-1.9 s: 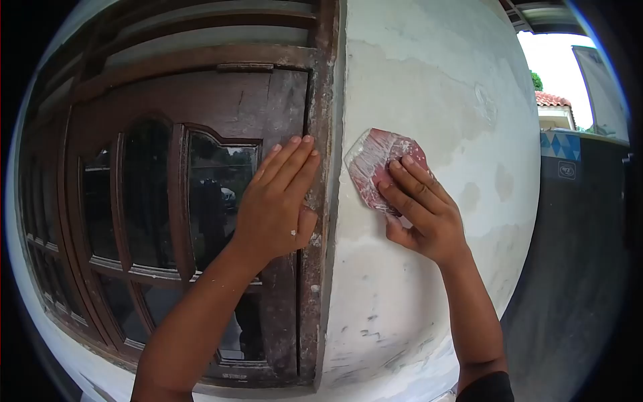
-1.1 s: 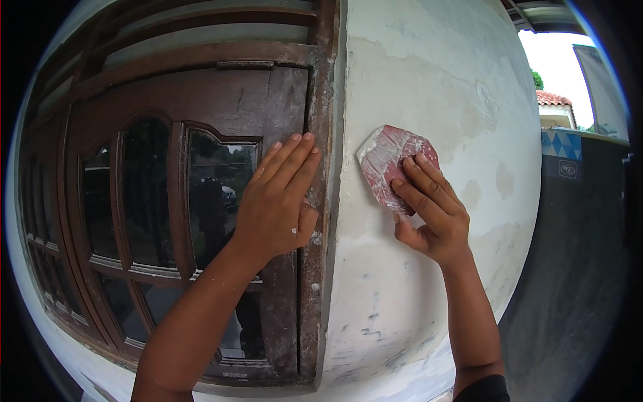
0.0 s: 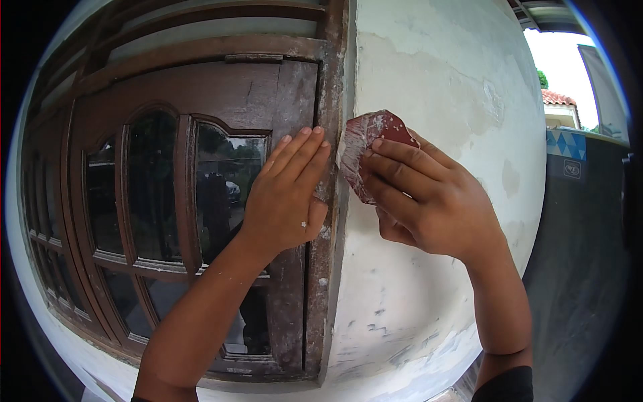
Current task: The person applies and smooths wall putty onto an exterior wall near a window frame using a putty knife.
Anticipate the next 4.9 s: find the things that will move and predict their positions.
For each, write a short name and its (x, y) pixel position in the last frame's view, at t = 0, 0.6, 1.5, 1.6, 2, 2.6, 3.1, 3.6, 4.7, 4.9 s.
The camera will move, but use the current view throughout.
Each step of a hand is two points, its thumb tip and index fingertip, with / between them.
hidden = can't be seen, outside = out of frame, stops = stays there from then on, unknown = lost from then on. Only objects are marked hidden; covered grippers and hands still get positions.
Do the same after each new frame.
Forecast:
red plastic putty scraper: (375, 154) (402, 165) (389, 199) (389, 218) (442, 292) (431, 373) outside outside outside outside
right hand: (389, 207)/(377, 179) (408, 216)/(400, 184) (389, 247)/(392, 218) (390, 258)/(390, 232) (434, 335)/(440, 308) (448, 375)/(441, 373) outside outside outside outside

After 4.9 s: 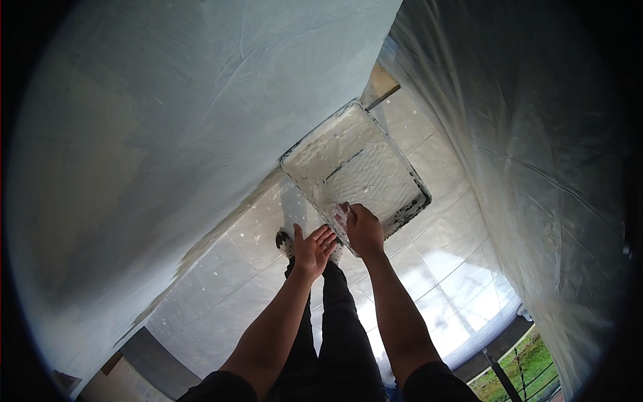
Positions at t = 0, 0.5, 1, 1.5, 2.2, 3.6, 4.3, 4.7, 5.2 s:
red plastic putty scraper: (340, 218) (343, 213) (339, 214) (340, 212) (353, 220) hidden hidden hidden hidden
left hand: (292, 223)/(327, 227) (292, 221)/(326, 224) (291, 220)/(327, 225) (290, 220)/(326, 224) (276, 230)/(304, 225) unknown
right hand: (350, 213)/(352, 209) (354, 207)/(355, 205) (348, 206)/(349, 204) (348, 202)/(350, 201) (365, 226)/(362, 215) unknown

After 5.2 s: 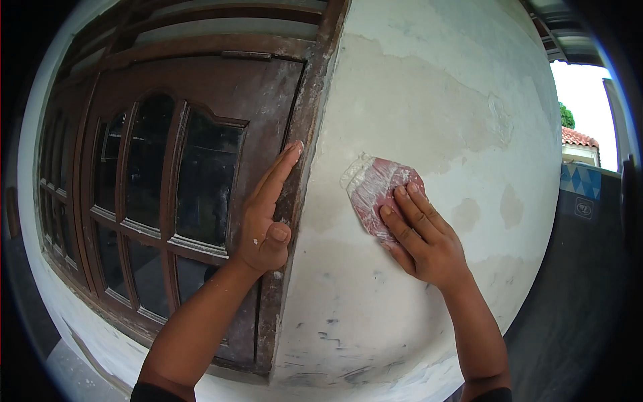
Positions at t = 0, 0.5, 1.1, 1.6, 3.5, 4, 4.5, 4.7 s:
red plastic putty scraper: (387, 198) (396, 206) (397, 184) (395, 180) (405, 176) (405, 167) (405, 162) (412, 157)
left hand: (281, 234)/(292, 147) (290, 233)/(295, 148) (293, 234)/(296, 147) stops
right hand: (388, 241)/(384, 207) (394, 244)/(394, 211) (392, 227)/(394, 190) (389, 227)/(393, 188) (432, 172)/(431, 187) (430, 160)/(427, 169) (431, 158)/(430, 162) (435, 154)/(434, 158)

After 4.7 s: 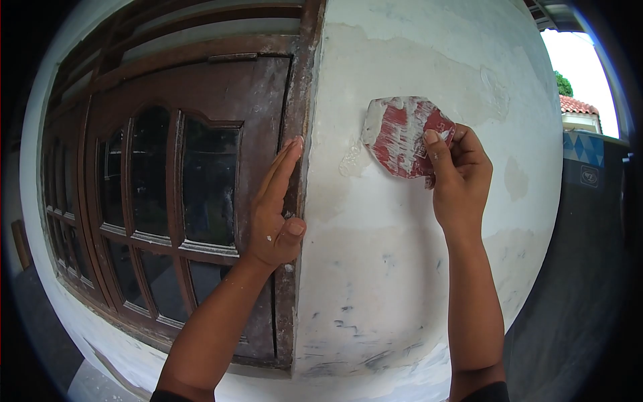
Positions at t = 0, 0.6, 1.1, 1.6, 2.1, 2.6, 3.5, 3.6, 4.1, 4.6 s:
red plastic putty scraper: (407, 138) (406, 137) (412, 163) (395, 154) (398, 160) (425, 134) (369, 185) (377, 205) (391, 210) (380, 196)
right hand: (430, 133)/(429, 137) (428, 134)/(426, 134) (438, 148)/(435, 149) (422, 140)/(419, 147) (423, 150)/(419, 160) (440, 146)/(438, 145) (377, 226)/(360, 195) (385, 240)/(368, 211) (397, 240)/(380, 214) (395, 228)/(374, 203)

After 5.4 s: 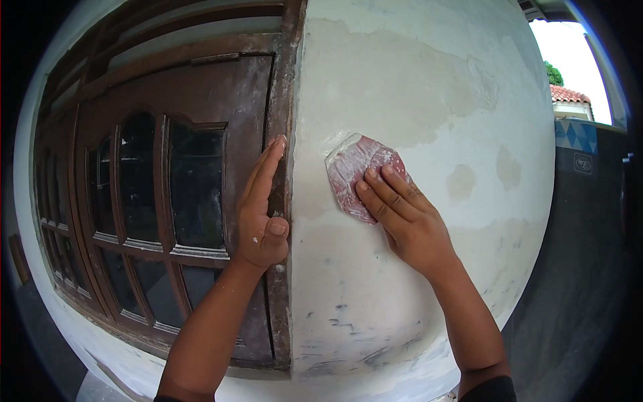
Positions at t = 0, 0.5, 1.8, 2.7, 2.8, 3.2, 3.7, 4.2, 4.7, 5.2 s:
red plastic putty scraper: (366, 177) (365, 180) (365, 171) (377, 200) (368, 175) (377, 190) (361, 182) (357, 172) (363, 160) (406, 288)
right hand: (385, 215)/(363, 187) (384, 219)/(361, 190) (384, 211)/(361, 180) (391, 227)/(371, 203) (386, 210)/(365, 184) (391, 220)/(373, 194) (379, 215)/(359, 189) (375, 210)/(356, 180) (379, 194)/(364, 164) (416, 312)/(415, 290)

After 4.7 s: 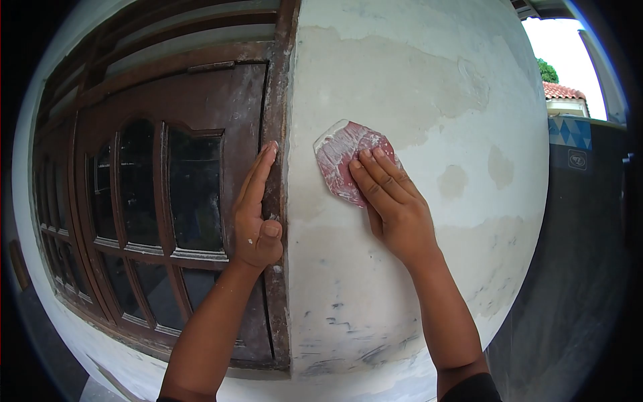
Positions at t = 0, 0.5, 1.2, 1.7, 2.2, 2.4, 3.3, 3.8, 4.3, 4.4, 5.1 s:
red plastic putty scraper: (355, 163) (400, 285) (460, 380) outside outside outside outside outside outside stops
left hand: (272, 228)/(268, 148) (266, 251)/(262, 156) outside/(385, 396) outside outside stops
right hand: (371, 195)/(355, 167) (411, 309)/(408, 287) (468, 387)/(466, 380) outside outside outside outside outside outside stops

